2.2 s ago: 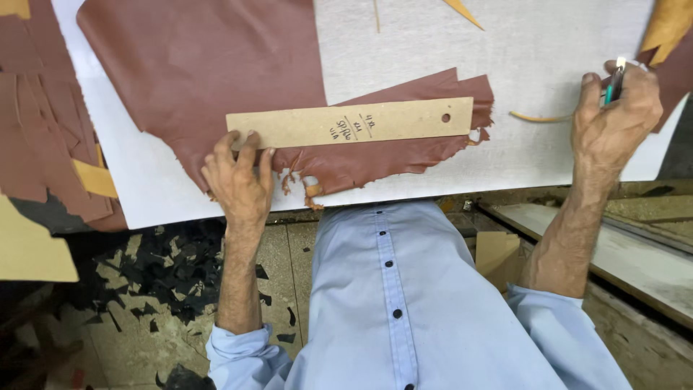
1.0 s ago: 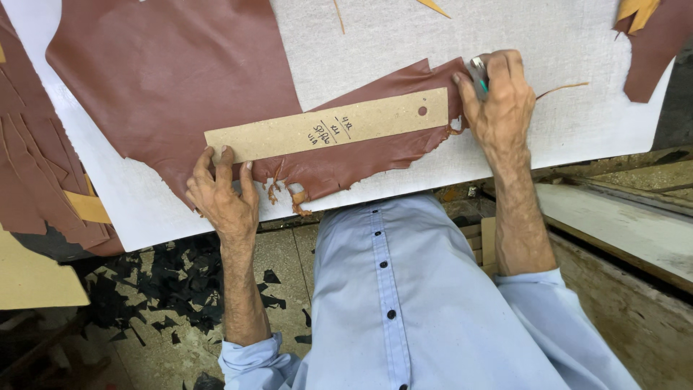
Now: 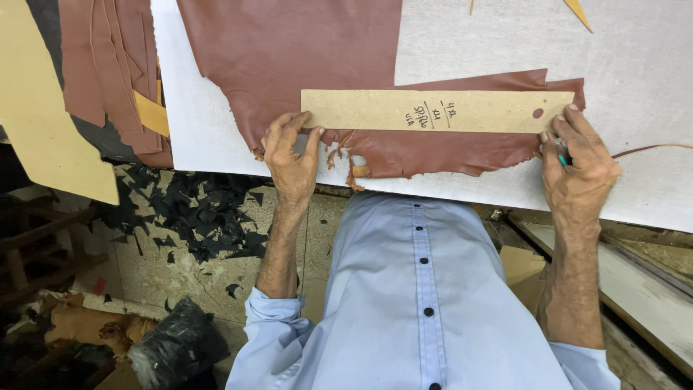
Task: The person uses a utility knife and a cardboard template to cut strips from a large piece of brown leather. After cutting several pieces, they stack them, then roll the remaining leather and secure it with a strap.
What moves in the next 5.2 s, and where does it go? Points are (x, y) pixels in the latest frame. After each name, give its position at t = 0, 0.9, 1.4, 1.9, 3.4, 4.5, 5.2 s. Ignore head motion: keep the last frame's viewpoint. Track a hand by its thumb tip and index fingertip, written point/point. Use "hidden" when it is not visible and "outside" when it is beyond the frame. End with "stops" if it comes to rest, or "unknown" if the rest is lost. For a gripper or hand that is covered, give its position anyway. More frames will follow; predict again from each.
teal-handled utility knife: (561, 155) (559, 158) (545, 161) (553, 163) hidden (576, 154) (549, 181)
long narrow cardboard template: (436, 110) (436, 110) (421, 109) (423, 108) (461, 116) (423, 107) (418, 115)
left hand: (319, 131)/(307, 115) (308, 127)/(306, 118) (297, 129)/(296, 121) (297, 128)/(295, 120) (367, 116)/(408, 105) (425, 122)/(444, 109) (467, 151)/(526, 115)
right hand: (550, 136)/(555, 125) (549, 140)/(560, 119) (546, 155)/(566, 124) (545, 158)/(561, 128) (332, 147)/(313, 128) (570, 152)/(582, 141) (550, 189)/(557, 176)

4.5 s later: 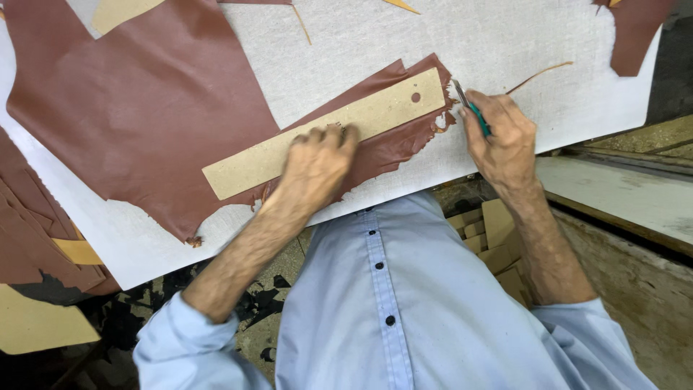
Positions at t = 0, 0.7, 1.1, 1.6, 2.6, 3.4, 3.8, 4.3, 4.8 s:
teal-handled utility knife: (472, 108) (462, 143) (394, 133) (303, 128) (514, 76) (328, 173) (257, 210) (425, 204) (464, 64)
long narrow cardboard template: (325, 128) (328, 135) (341, 128) (366, 120) (332, 139) (375, 126) (377, 126) (358, 158) (377, 171)
long brown leather strip: hidden hidden hidden hidden hidden hidden hidden (329, 135) (346, 124)
left hand: (334, 139)/(344, 121) (387, 146)/(417, 93) (348, 196)/(310, 146) (375, 218)/(337, 161) (359, 229)/(307, 163) (300, 139)/(325, 128) (301, 146)/(328, 125) (300, 215)/(296, 170) (305, 215)/(289, 182)
right hand: (467, 109)/(471, 95) (466, 149)/(466, 135) (391, 131)/(389, 128) (255, 159)/(235, 152) (512, 78)/(511, 73) (236, 193)/(234, 180) (271, 234)/(262, 212) (408, 186)/(426, 171) (435, 80)/(462, 71)

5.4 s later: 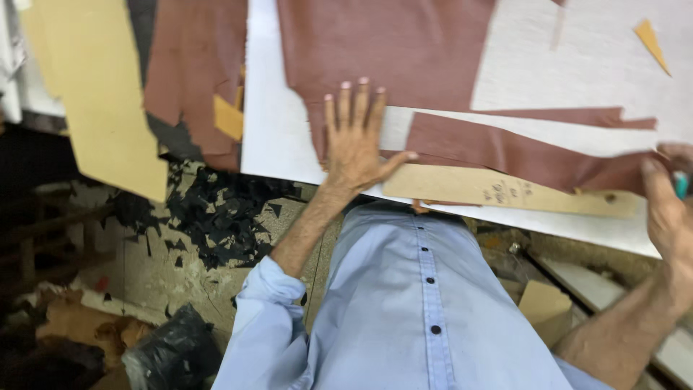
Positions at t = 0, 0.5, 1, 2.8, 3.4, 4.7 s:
teal-handled utility knife: (680, 184) (578, 71) outside outside (423, 2) hidden
long brown leather strip: (531, 157) (452, 208) (297, 40) outside outside hidden
long brown leather strip: hidden hidden hidden outside (292, 95) (280, 45)
stack of short brown leather pieces: (193, 70) (193, 70) (193, 70) (193, 70) (193, 70) (217, 63)
left hand: (414, 159)/(379, 92) (384, 225)/(389, 207) (296, 139)/(301, 130) outside (263, 153)/(271, 150) (230, 104)/(210, 82)
right hand: (638, 169)/(655, 161) (531, 161)/(534, 158) outside outside (394, 26)/(392, 12) outside

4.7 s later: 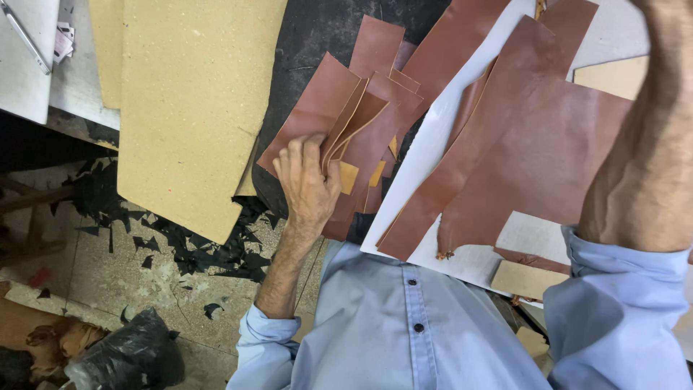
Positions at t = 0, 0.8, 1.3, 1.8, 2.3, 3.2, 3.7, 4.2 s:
teal-handled utility knife: hidden hidden (568, 45) (552, 47) (525, 61) (505, 103) (493, 127) (386, 3)
long brown leather strip: (455, 43) (575, 241) (478, 129) (469, 122) (456, 132) (478, 25) (423, 40) hidden
stack of short brown leather pieces: (336, 119) (326, 131) (326, 131) (326, 131) (326, 131) (326, 131) (337, 128) (355, 135)
left hand: (332, 159)/(320, 136) (476, 268)/(478, 257) (417, 212)/(411, 187) (419, 202)/(408, 181) (423, 208)/(411, 199) (416, 96)/(417, 82) (310, 130)/(290, 115) (346, 151)/(341, 109)
right hand: (528, 33)/(547, 20) (619, 216)/(635, 198) (529, 59)/(545, 59) (517, 58)/(541, 44) (501, 74)/(524, 56) unknown

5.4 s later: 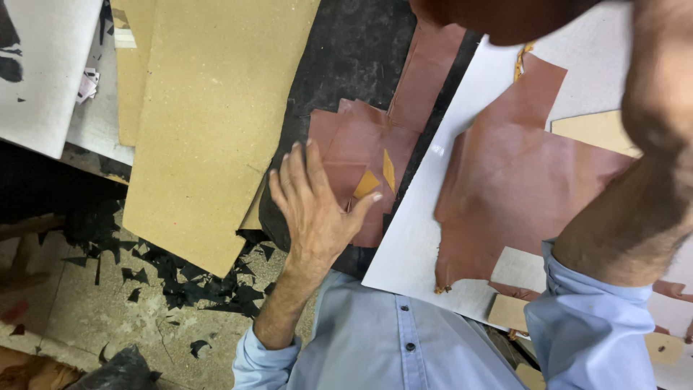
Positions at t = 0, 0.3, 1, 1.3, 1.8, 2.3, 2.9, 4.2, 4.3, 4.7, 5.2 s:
teal-handled utility knife: hidden hidden hidden (523, 247) (468, 261) (461, 231) outside (574, 312) (570, 314) (585, 310) (644, 298)
large brown leather hide with yellow back: (520, 184) (520, 184) (520, 184) (520, 184) (514, 199) (546, 202) (636, 251) (635, 269) stops
long brown leather strip: (484, 97) (525, 81) (443, 47) (421, 108) stops
stack of short brown leather pieces: (346, 152) (332, 161) (332, 161) (356, 153) (347, 158) (334, 156) (326, 145) (347, 167) stops
long ragged brown leather offcut: (600, 315) (600, 315) (600, 315) (600, 315) (600, 315) (600, 315) (600, 315) (570, 327) (565, 327) (575, 320) (566, 285)
left hand: (378, 195)/(314, 145) (464, 139)/(437, 85) (426, 110)/(403, 64) (357, 156)/(331, 130) (330, 186)/(309, 163) (320, 176)/(308, 163) (314, 171)/(296, 152) (339, 190)/(322, 180) (420, 242)/(407, 232) (509, 293)/(508, 282) (465, 234)/(462, 227)

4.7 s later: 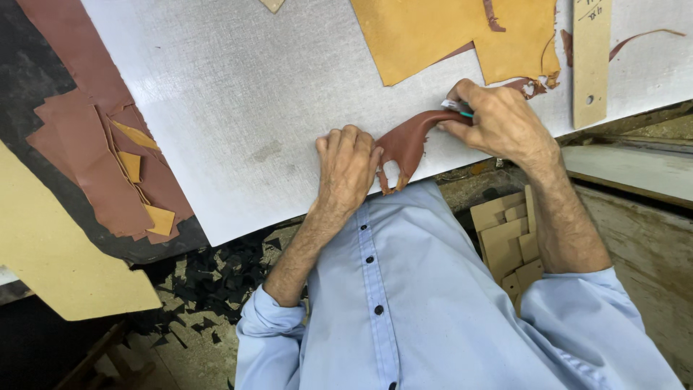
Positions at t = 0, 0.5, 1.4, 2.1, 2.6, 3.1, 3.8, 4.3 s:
teal-handled utility knife: (458, 108) (511, 48) (336, 170) (407, 131) (528, 71) (443, 132) (422, 123) (414, 156)
long ragged brown leather offcut: (417, 132) (382, 107) (360, 112) (382, 102) (393, 97) (389, 96) (335, 116) (322, 131)
left hand: (378, 149)/(368, 140) (290, 129)/(283, 126) (294, 130)/(288, 131) (350, 181)/(318, 135) (348, 186)/(315, 139) (323, 144)/(313, 143) (296, 144)/(274, 127) (285, 160)/(265, 142)
right hand: (444, 124)/(458, 99) (497, 58)/(505, 46) (345, 191)/(338, 167) (359, 171)/(343, 158) (452, 110)/(434, 103) (451, 139)/(452, 132) (369, 143)/(356, 134) (407, 152)/(406, 139)

